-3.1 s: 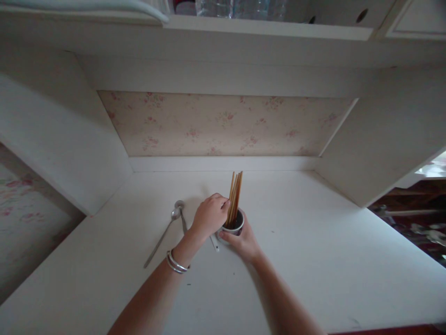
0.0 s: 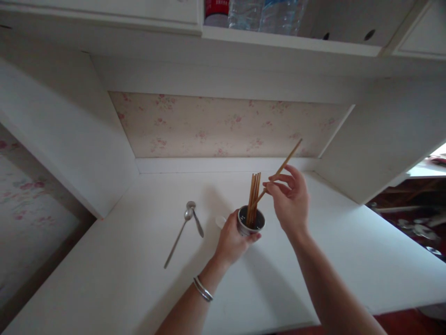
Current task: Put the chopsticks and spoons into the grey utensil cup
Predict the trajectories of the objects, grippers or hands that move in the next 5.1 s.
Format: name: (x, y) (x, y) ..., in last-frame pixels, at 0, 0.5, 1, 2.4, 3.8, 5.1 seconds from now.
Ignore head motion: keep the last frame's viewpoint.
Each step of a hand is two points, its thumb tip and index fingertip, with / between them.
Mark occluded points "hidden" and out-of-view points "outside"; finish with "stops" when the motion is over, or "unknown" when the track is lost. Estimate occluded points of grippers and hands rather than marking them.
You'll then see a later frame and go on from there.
wooden chopstick: (277, 174) (261, 198) (256, 200) hidden hidden hidden
long metal spoon: (178, 238) (178, 238) (178, 238) (180, 233) (246, 205) (241, 210)
short metal spoon: (196, 219) (196, 219) (196, 219) (196, 219) (196, 219) (193, 210)
left hand: (260, 236)/(248, 211) (261, 236)/(247, 210) (261, 236)/(248, 209) (185, 223)/(183, 228) (247, 205)/(242, 206) (261, 237)/(242, 207)
right hand: (269, 183)/(281, 168) (261, 196)/(257, 197) (256, 200)/(254, 199) (246, 230)/(257, 207) (245, 232)/(255, 206) (190, 221)/(193, 217)

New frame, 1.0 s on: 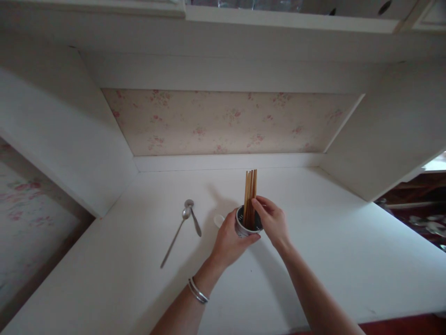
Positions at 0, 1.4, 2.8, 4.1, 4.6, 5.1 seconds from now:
long metal spoon: (175, 238) (177, 232) (243, 203) (237, 209) (238, 209) hidden
short metal spoon: (194, 218) (194, 218) (194, 218) (190, 208) (186, 203) (264, 196)
left hand: (258, 236)/(245, 208) (182, 222)/(180, 227) (244, 204)/(239, 205) (259, 237)/(239, 205) (259, 237)/(242, 206) unknown
right hand: (254, 199)/(252, 197) (243, 230)/(255, 205) (242, 232)/(254, 205) (186, 220)/(189, 216) (181, 214)/(185, 212) (261, 198)/(259, 198)

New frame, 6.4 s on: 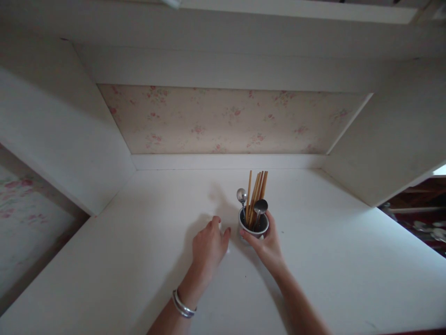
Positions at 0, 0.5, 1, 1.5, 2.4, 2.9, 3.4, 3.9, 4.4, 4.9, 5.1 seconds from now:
grey perforated utensil cup: (253, 226) (251, 230) (252, 230) (255, 229) (271, 213) (302, 191) stops
long metal spoon: (243, 207) (243, 207) (243, 207) (243, 207) (265, 188) (302, 169) stops
short metal spoon: (259, 215) (259, 215) (259, 215) (259, 215) (277, 193) (313, 176) stops
white ceramic spoon: (224, 240) (218, 219) (220, 206) (247, 212) (270, 203) (303, 181) stops
bunch of wooden chopsticks: (257, 196) (257, 196) (257, 196) (257, 196) (281, 180) (317, 166) stops
left hand: (225, 229)/(221, 224) (214, 226)/(215, 223) (223, 206)/(225, 210) (244, 211)/(245, 216) (229, 222)/(230, 224) (236, 231)/(238, 234) (236, 232)/(238, 234) (232, 228)/(236, 231) (232, 232)/(239, 228) (232, 234)/(239, 232) (232, 235)/(238, 234)
right hand: (242, 230)/(259, 208) (240, 235)/(256, 210) (240, 234)/(255, 209) (240, 232)/(255, 209) (264, 210)/(276, 198) (297, 186)/(304, 185) (297, 195)/(317, 186) (262, 212)/(264, 215) (226, 219)/(228, 229) (224, 220)/(230, 232) (224, 220)/(231, 233)

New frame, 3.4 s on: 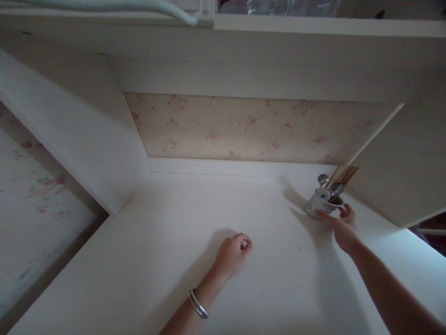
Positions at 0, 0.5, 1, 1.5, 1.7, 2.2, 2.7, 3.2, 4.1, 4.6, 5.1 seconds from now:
right hand: (315, 209)/(338, 201) (279, 226)/(281, 228) (240, 230)/(242, 239) (239, 230)/(244, 243) stops

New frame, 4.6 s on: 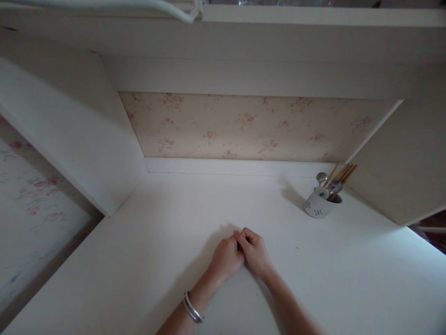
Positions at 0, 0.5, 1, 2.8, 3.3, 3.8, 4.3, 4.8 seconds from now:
grey perforated utensil cup: (321, 204) (321, 204) (321, 204) hidden (231, 254) (234, 260) (236, 262) (234, 277)
white ceramic spoon: (322, 193) (322, 193) (322, 193) hidden (213, 231) (213, 234) (218, 234) (208, 246)
bunch of wooden chopsticks: (339, 181) (339, 181) (339, 181) hidden (198, 215) (196, 224) (201, 224) (193, 225)
left hand: (243, 249)/(249, 246) (243, 249)/(249, 245) (244, 249)/(249, 245) (230, 219)/(226, 212) (210, 211)/(214, 208) (207, 210)/(208, 213) (207, 211)/(210, 214) (198, 210)/(199, 211)

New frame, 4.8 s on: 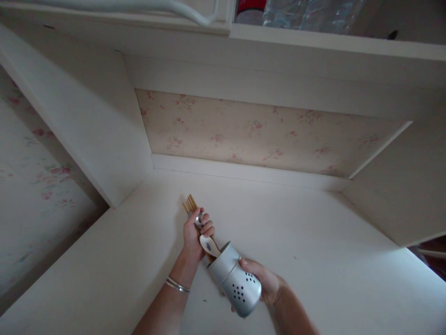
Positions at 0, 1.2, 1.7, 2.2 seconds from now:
white ceramic spoon: (210, 247) (174, 201) (172, 201) (173, 208)
bunch of wooden chopsticks: (199, 225) (156, 200) (166, 200) (173, 197)
left hand: (202, 211)/(203, 212) (165, 179)/(161, 178) (175, 184)/(172, 185) (177, 198)/(171, 196)

